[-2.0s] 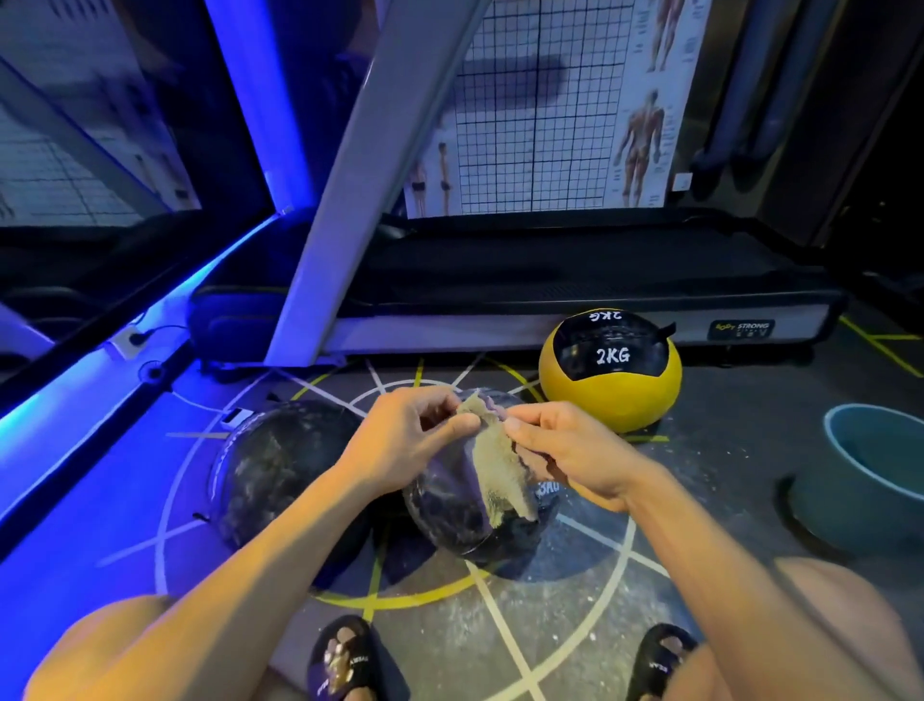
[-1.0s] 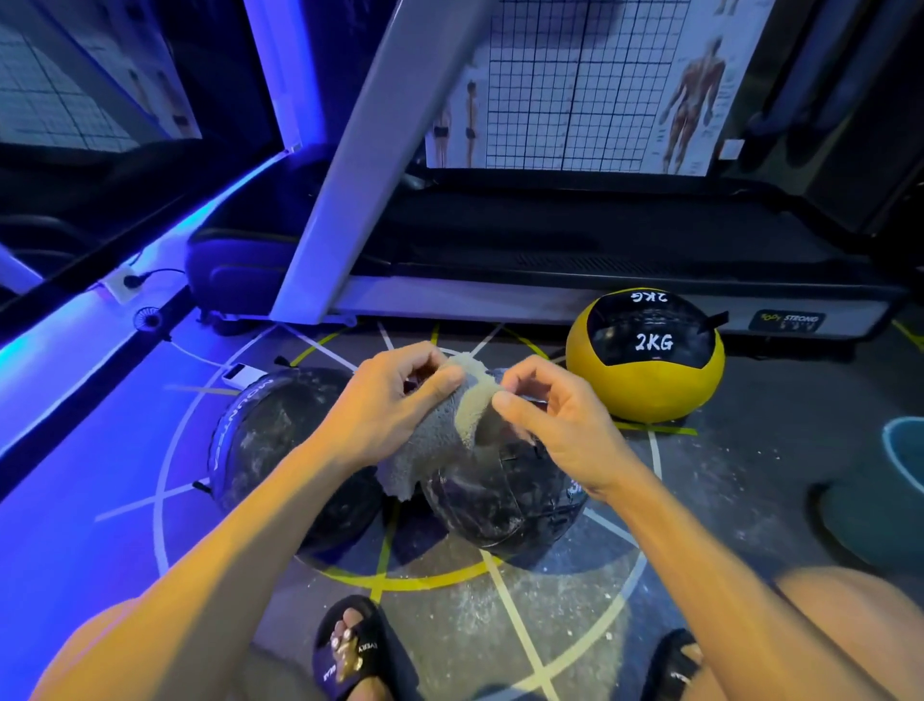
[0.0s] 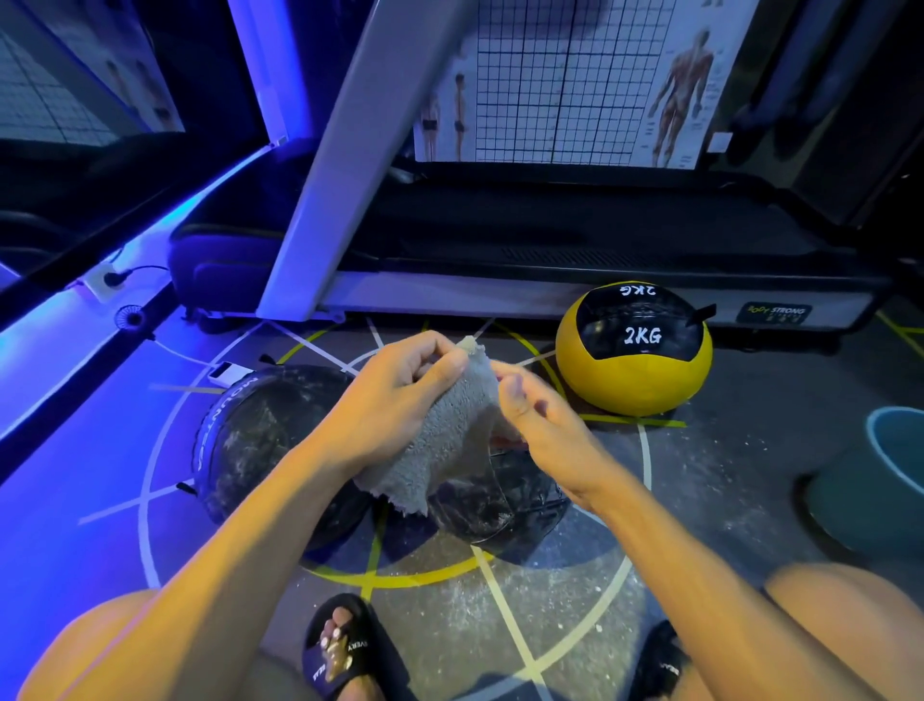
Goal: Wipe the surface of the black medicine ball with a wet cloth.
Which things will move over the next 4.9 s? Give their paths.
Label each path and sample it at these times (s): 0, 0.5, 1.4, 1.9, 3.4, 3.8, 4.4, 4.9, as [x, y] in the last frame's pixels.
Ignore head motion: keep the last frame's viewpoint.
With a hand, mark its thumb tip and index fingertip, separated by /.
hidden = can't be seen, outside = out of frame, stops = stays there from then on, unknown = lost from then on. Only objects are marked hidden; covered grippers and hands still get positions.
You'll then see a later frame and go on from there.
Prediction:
small grey-beige cloth: [442, 431] [455, 437] [525, 488] [637, 507] [606, 547] [557, 523] [513, 513] [492, 531]
black 3KG medicine ball: [491, 465] [491, 465] [491, 465] [502, 448] [472, 590] [452, 582] [448, 574] [446, 573]
left hand: [468, 351]/[463, 380] [442, 344]/[436, 384] [498, 488]/[485, 491] [531, 450]/[484, 440] [407, 570]/[397, 589] [374, 564]/[369, 582] [377, 551]/[375, 568] [374, 549]/[372, 566]
right hand: [491, 382]/[473, 376] [498, 376]/[460, 402] [532, 482]/[540, 491] [637, 498]/[646, 508] [617, 550]/[621, 548] [563, 532]/[571, 532] [502, 543]/[503, 506] [497, 575]/[488, 527]

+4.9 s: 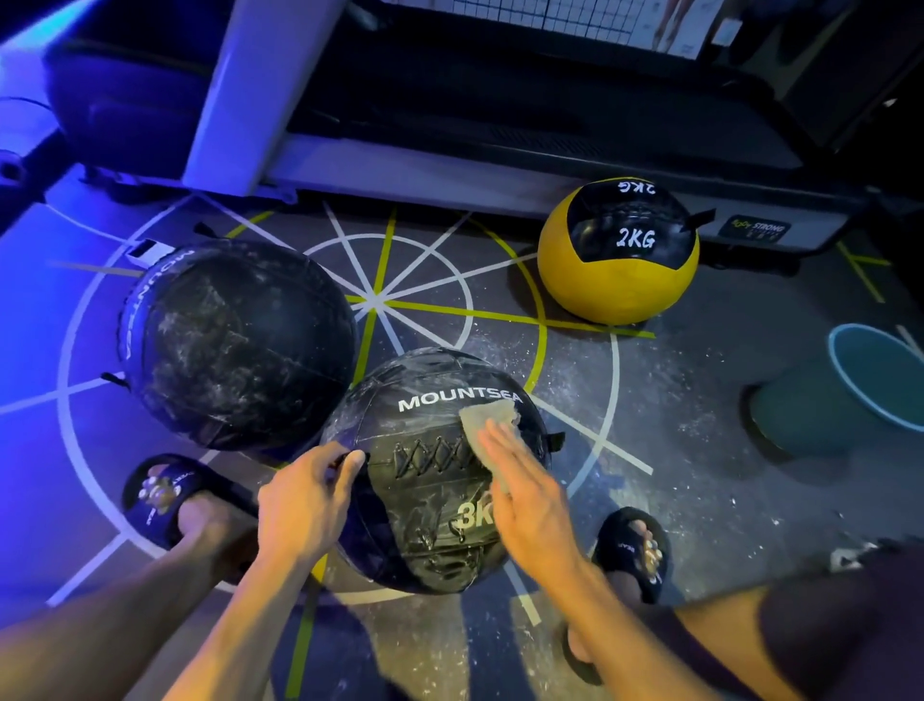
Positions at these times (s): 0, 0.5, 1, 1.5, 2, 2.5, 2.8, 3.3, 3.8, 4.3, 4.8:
small grey-beige cloth: [489, 429] [590, 477] [563, 460] [567, 502] [555, 473] [576, 458] [541, 451] [498, 443] [536, 414] [485, 455] [509, 446]
black 3KG medicine ball: [432, 470] [442, 474] [453, 483] [462, 486] [470, 479] [474, 488] [469, 484] [473, 484] stops
left hand: [359, 446]/[355, 464] [362, 439]/[356, 452] [387, 440]/[377, 459] [399, 439]/[384, 462] [417, 432]/[399, 452] [435, 444]/[416, 471] [432, 447]/[413, 474] [429, 445]/[409, 474] [460, 451]/[432, 474] [451, 449]/[422, 479] [455, 438]/[428, 469]
right hand: [494, 472]/[485, 424] [624, 462]/[592, 470] [581, 487]/[568, 452] [562, 530]/[557, 491] [553, 512]/[563, 465] [566, 482]/[571, 440] [561, 477]/[548, 444] [506, 498]/[487, 452] [549, 453]/[536, 406] [496, 524]/[463, 484] [522, 489]/[495, 450]

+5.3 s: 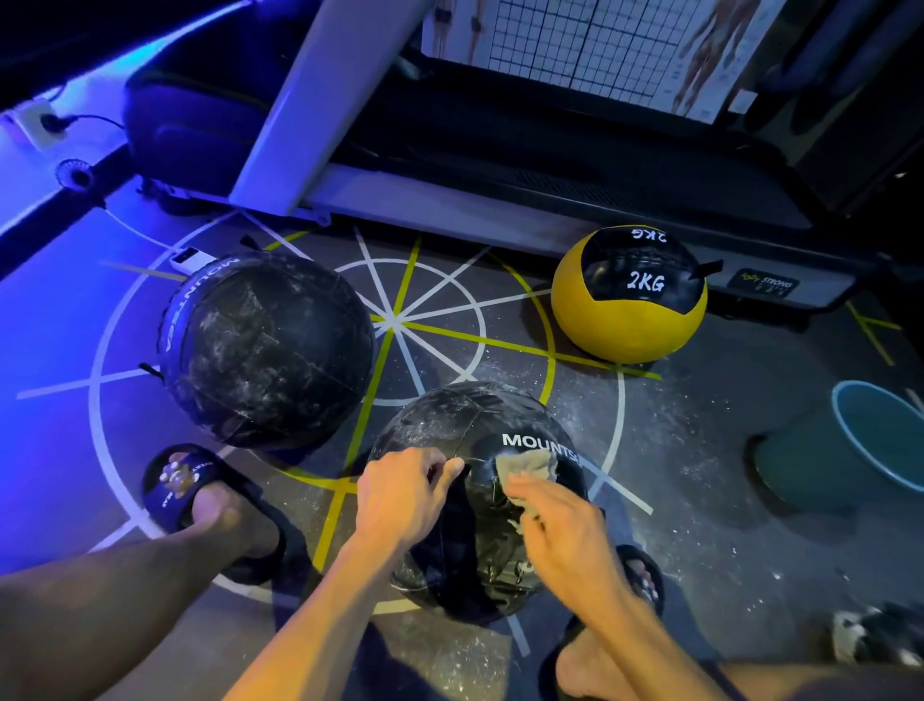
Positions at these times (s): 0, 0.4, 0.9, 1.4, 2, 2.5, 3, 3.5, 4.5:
small grey-beige cloth: [525, 473] [524, 483] [476, 479] [511, 462] [483, 439] [522, 464] [582, 534] [530, 452] [525, 454]
black 3KG medicine ball: [478, 499] [479, 501] [482, 506] [482, 504] [489, 509] [503, 500] [500, 496] [505, 493] [506, 490]
left hand: [463, 451]/[433, 477] [462, 452]/[433, 481] [461, 491]/[454, 504] [467, 485]/[460, 497] [477, 538]/[489, 513] [477, 577]/[508, 505] [474, 556]/[496, 499] [480, 542]/[505, 495] [479, 522]/[501, 486]
right hand: [532, 509]/[506, 492] [540, 513]/[508, 494] [493, 490]/[467, 475] [509, 454]/[501, 444] [508, 461]/[484, 439] [542, 487]/[520, 486] [604, 504]/[586, 519] [545, 495]/[523, 480] [544, 496]/[524, 475]

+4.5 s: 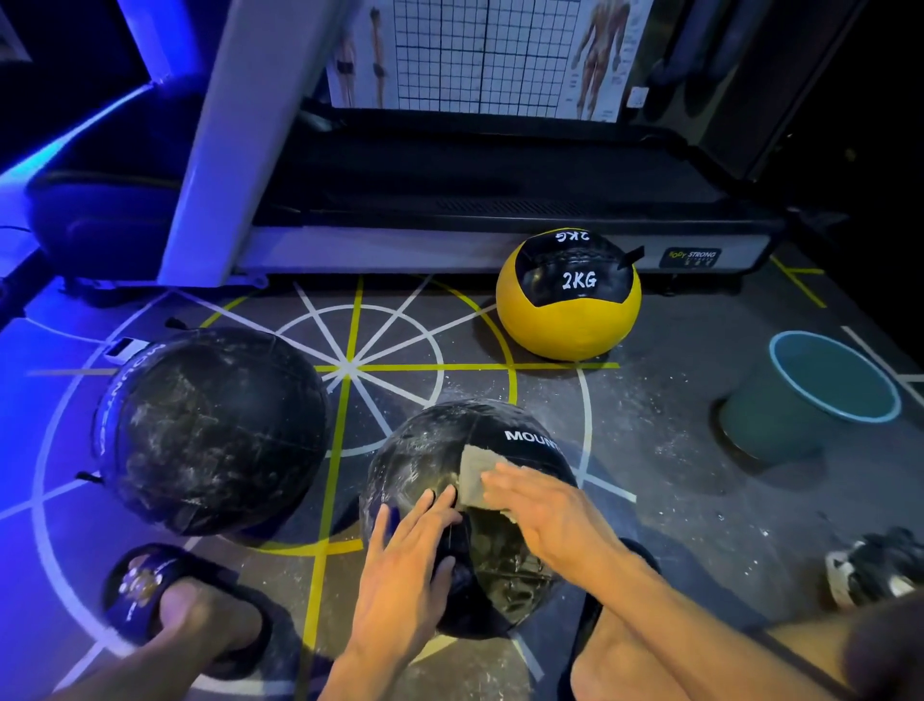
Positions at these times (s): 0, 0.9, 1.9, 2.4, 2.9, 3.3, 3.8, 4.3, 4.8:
small grey-beige cloth: [484, 477] [538, 443] [537, 467] [544, 442] [514, 452] [507, 487] [555, 506] [530, 510] [551, 528]
left hand: [451, 558]/[464, 515] [436, 558]/[450, 515] [431, 559]/[441, 516] [430, 557]/[440, 520] [431, 554]/[440, 511] [440, 548]/[444, 513] [433, 555]/[436, 525] [420, 564]/[423, 535] [455, 513]/[455, 449]
right hand: [510, 514]/[485, 499] [560, 462]/[529, 434] [536, 452]/[525, 448] [554, 445]/[538, 432] [520, 483]/[503, 457] [523, 551]/[507, 497] [543, 551]/[546, 493] [505, 564]/[511, 504] [527, 572]/[543, 519]

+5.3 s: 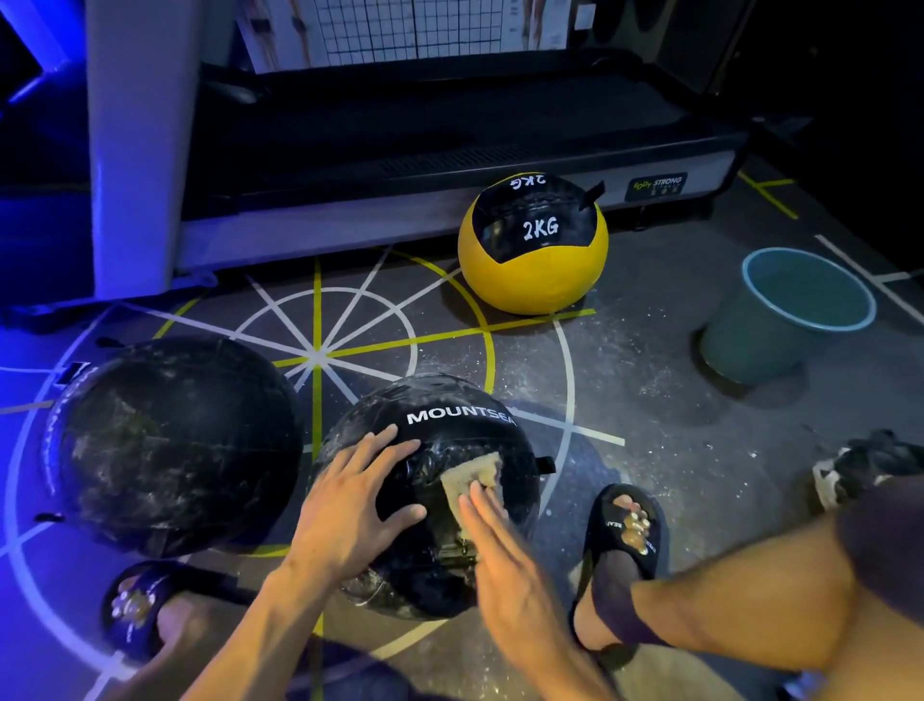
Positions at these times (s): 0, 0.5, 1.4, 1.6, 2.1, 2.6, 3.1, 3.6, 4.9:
small grey-beige cloth: [472, 486] [433, 498] [448, 466] [487, 470] [470, 456] [466, 462] [465, 445] [435, 441] [460, 442]
black 3KG medicine ball: [427, 496] [395, 509] [370, 513] [369, 516] [361, 526] [360, 530] [361, 531] [360, 532] [380, 534]
left hand: [427, 506]/[415, 436] [372, 541]/[348, 474] [389, 503]/[372, 445] [386, 514]/[368, 454] [372, 537]/[354, 474] [372, 547]/[355, 483] [375, 550]/[358, 485] [382, 552]/[364, 488] [393, 548]/[383, 492]
right hand: [490, 556]/[469, 496] [464, 564]/[437, 503] [469, 519]/[450, 466] [498, 493]/[490, 457] [487, 480]/[477, 446] [485, 469]/[467, 439] [478, 466]/[467, 437] [454, 466]/[435, 441] [457, 473]/[453, 429]

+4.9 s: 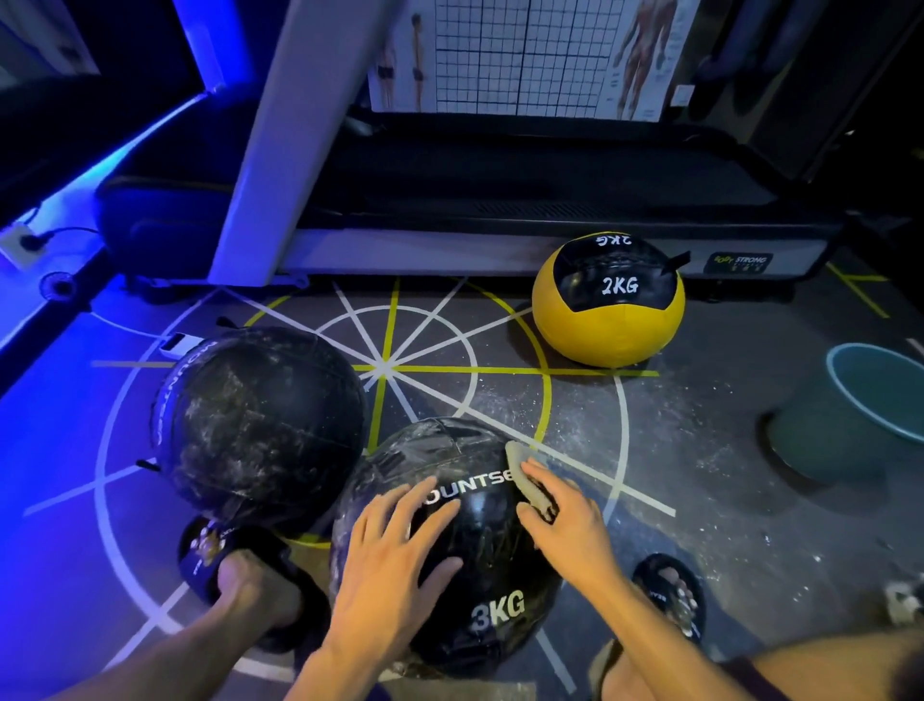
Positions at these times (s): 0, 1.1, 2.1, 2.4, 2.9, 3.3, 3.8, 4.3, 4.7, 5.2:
small grey-beige cloth: [528, 474] [541, 453] [473, 457] [480, 446] [491, 442] [489, 434] [464, 448] [472, 436] [458, 445] [454, 460]
black 3KG medicine ball: [446, 545] [477, 544] [496, 539] [495, 538] [491, 535] [491, 537] [495, 538] [493, 533] [496, 530] [497, 519]
left hand: [457, 561]/[453, 505] [477, 577]/[486, 546] [500, 615]/[510, 547] [497, 607]/[511, 545] [482, 590]/[500, 528] [480, 596]/[495, 541] [471, 638]/[484, 554] [475, 564]/[489, 497] [459, 656]/[482, 589] [468, 580]/[487, 509]
right hand: [521, 503]/[523, 461] [557, 474]/[544, 442] [485, 485]/[448, 457] [495, 465]/[463, 449] [519, 458]/[489, 431] [499, 435]/[478, 421] [485, 460]/[453, 449] [491, 445]/[465, 425] [475, 460]/[443, 440] [485, 471]/[444, 450]

